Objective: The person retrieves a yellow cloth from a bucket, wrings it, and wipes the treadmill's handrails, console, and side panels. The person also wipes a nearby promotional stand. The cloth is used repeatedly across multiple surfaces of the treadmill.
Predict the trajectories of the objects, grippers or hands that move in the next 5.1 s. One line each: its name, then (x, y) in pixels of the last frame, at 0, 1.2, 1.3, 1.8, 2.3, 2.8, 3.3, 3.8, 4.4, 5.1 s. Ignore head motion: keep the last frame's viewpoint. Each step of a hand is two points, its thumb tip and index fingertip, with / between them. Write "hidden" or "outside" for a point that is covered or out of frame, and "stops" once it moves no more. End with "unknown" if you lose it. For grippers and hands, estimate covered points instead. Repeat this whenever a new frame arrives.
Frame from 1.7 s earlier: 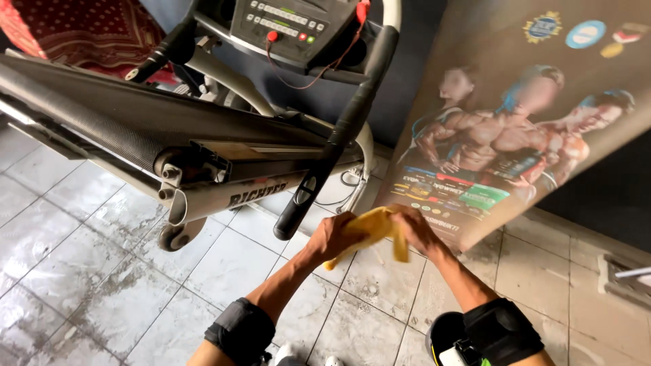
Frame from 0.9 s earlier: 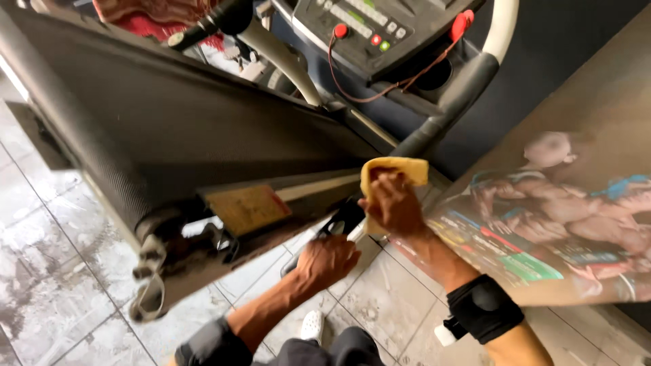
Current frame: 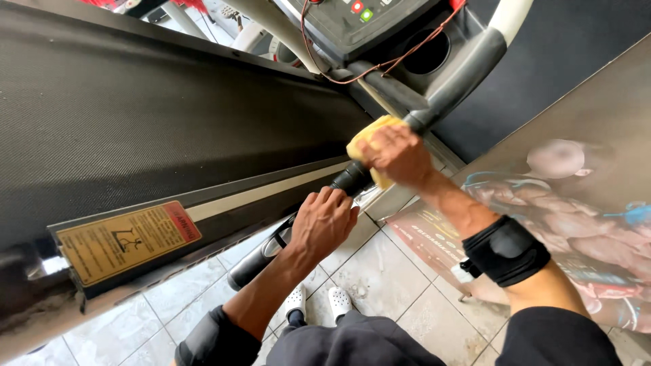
yellow cloth: (372, 140) (432, 89) (426, 96) (472, 39) (448, 88) (441, 90) (415, 98) (356, 160) (358, 156) (391, 160)
left hand: (357, 210)/(346, 207) (377, 166)/(372, 152) (377, 166)/(372, 152) (375, 165)/(375, 143) (374, 169)/(378, 143) (373, 170)/(379, 141) (357, 196)/(349, 165) (341, 214)/(324, 197) (342, 211)/(324, 197) (380, 198)/(369, 153)
right hand: (370, 152)/(364, 141) (434, 104)/(423, 89) (423, 116)/(413, 104) (464, 67)/(462, 47) (435, 125)/(427, 107) (434, 110)/(436, 92) (389, 144)/(384, 124) (362, 177)/(344, 172) (354, 173)/(344, 168) (425, 197)/(413, 193)

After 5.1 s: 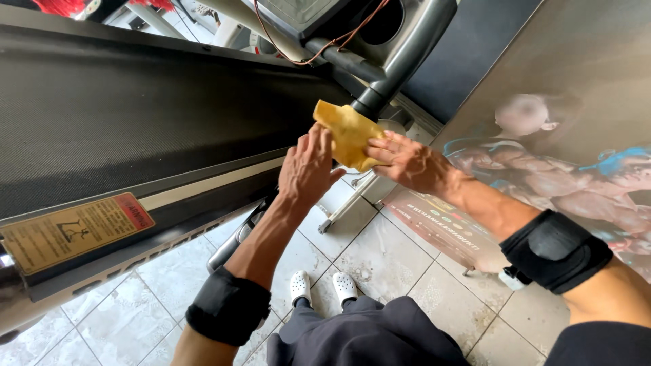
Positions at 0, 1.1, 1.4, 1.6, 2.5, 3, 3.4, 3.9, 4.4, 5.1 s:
yellow cloth: (349, 135) (302, 196) (275, 227) (233, 263) (204, 326) (232, 309) (206, 344) (163, 332) outside (101, 365)
left hand: (343, 175)/(325, 130) (311, 210)/(276, 188) (270, 247)/(237, 229) (219, 284)/(190, 245) (167, 351)/(174, 309) (176, 321)/(177, 289) (187, 340)/(193, 312) (131, 335)/(133, 308) (119, 332)/(120, 296) (87, 351)/(95, 336)
right hand: (387, 169)/(375, 166) (318, 203)/(304, 179) (297, 220)/(278, 213) (252, 261)/(235, 242) (226, 309)/(223, 303) (231, 283)/(232, 280) (208, 306)/(216, 296) (181, 330)/(195, 310) (102, 348)/(123, 333) outside/(99, 347)

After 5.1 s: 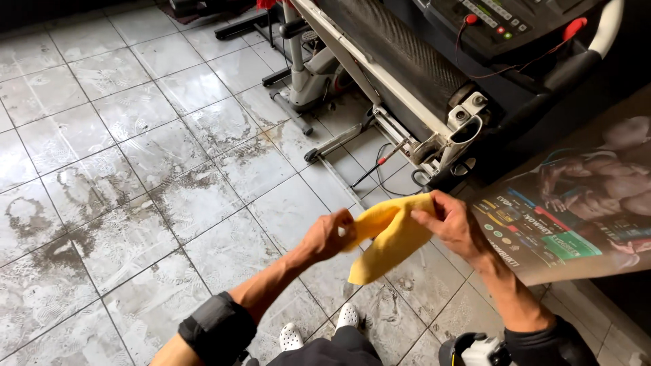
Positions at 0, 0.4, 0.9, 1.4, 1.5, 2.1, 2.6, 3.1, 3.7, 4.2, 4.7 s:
yellow cloth: (392, 232) (370, 212) (360, 196) (352, 181) (351, 175) (310, 165) (287, 138) (293, 150) (354, 211) (458, 258) (479, 242)
left hand: (353, 231)/(350, 225) (338, 224)/(329, 196) (324, 187)/(320, 166) (333, 156)/(335, 140) (329, 152)/(330, 132) (287, 138)/(292, 125) (272, 107)/(278, 101) (289, 110)/(298, 111) (342, 177)/(344, 172) (445, 272)/(462, 261) (456, 261)/(480, 242)
right hand: (415, 214)/(415, 208) (405, 204)/(405, 193) (386, 198)/(389, 195) (379, 191)/(373, 177) (376, 189)/(369, 173) (349, 167)/(351, 160) (313, 154)/(323, 145) (318, 174)/(327, 161) (376, 221)/(388, 216) (468, 256)/(459, 253) (484, 233)/(482, 232)

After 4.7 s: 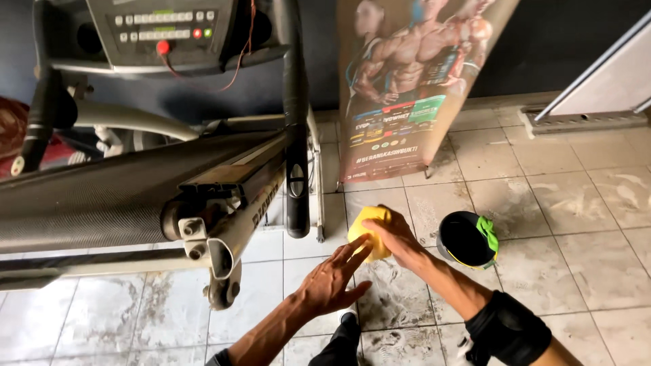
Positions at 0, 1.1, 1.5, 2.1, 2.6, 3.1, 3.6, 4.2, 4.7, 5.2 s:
yellow cloth: (370, 231) (232, 161) (260, 146) (251, 149) (264, 140) (253, 143) (250, 144) (253, 141) (264, 133) (262, 167)
left hand: (369, 283)/(368, 243) (354, 198)/(345, 194) (343, 190)/(333, 183) (285, 180)/(270, 167) (303, 178)/(284, 175) (322, 190)/(307, 187) (324, 212)/(309, 205) (325, 207)/(309, 200) (321, 236)/(309, 227) (309, 290)/(300, 278)
right hand: (365, 223)/(365, 218) (266, 190)/(232, 163) (285, 164)/(258, 145) (277, 179)/(256, 149) (281, 162)/(252, 138) (248, 151)/(256, 151) (242, 156)/(258, 159) (244, 149)/(252, 150) (265, 149)/(257, 136) (261, 195)/(262, 162)

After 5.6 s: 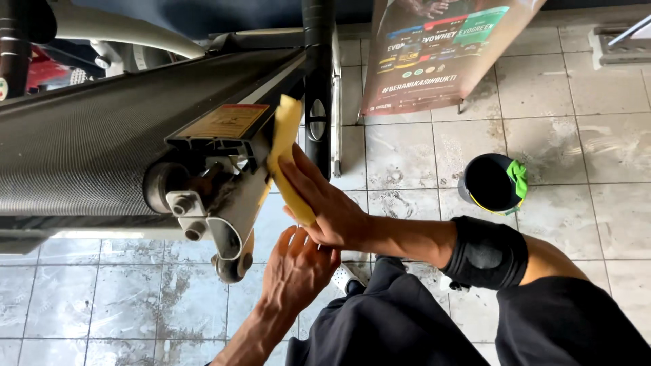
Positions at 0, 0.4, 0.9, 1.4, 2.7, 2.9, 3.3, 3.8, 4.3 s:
yellow cloth: (286, 158) (293, 147) (297, 143) (309, 122) (302, 124) (303, 143) (308, 191) (315, 188) (304, 176)
left hand: (336, 249)/(327, 244) (338, 257)/(326, 254) (339, 255)/(327, 255) (348, 229)/(338, 225) (352, 214)/(341, 214) (319, 213)/(306, 215) (324, 210)/(277, 169) (301, 208)/(294, 184) (301, 218)/(298, 181)
right hand: (287, 207)/(286, 159) (304, 186)/(283, 153) (313, 182)/(285, 148) (320, 156)/(302, 124) (317, 151)/(299, 123) (321, 167)/(296, 147) (324, 198)/(301, 189) (327, 174)/(325, 152) (308, 203)/(304, 153)

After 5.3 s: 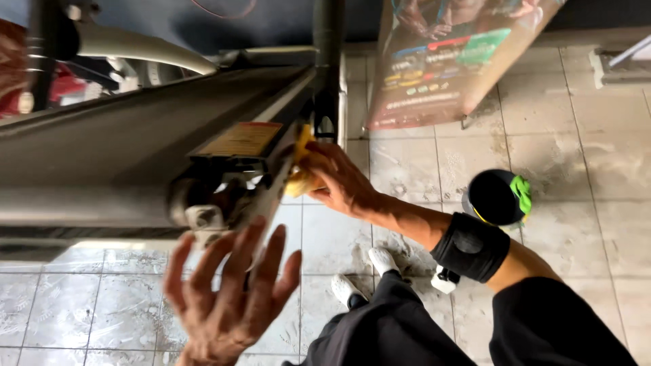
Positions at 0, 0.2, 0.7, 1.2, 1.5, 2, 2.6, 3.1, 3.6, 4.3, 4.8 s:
yellow cloth: (301, 165) (297, 163) (315, 171) (333, 118) (336, 79) (337, 148) (323, 127) (326, 172) (334, 122) outside (325, 36)
left hand: (291, 256)/(275, 233) (271, 252)/(254, 227) (302, 259)/(282, 241) (363, 213)/(355, 208) (336, 188)/(300, 162) (339, 194)/(305, 162) (335, 214)/(306, 184) (334, 205)/(301, 168) (344, 185)/(311, 161) (358, 110)/(335, 96) (336, 104)/(323, 75)
right hand: (305, 192)/(301, 158) (299, 188)/(296, 168) (331, 185)/(311, 183) (349, 127)/(330, 130) (350, 96)/(330, 69) (360, 156)/(332, 149) (340, 138)/(315, 135) (353, 176)/(331, 181) (354, 131)/(330, 136) outside (341, 37)/(323, 43)

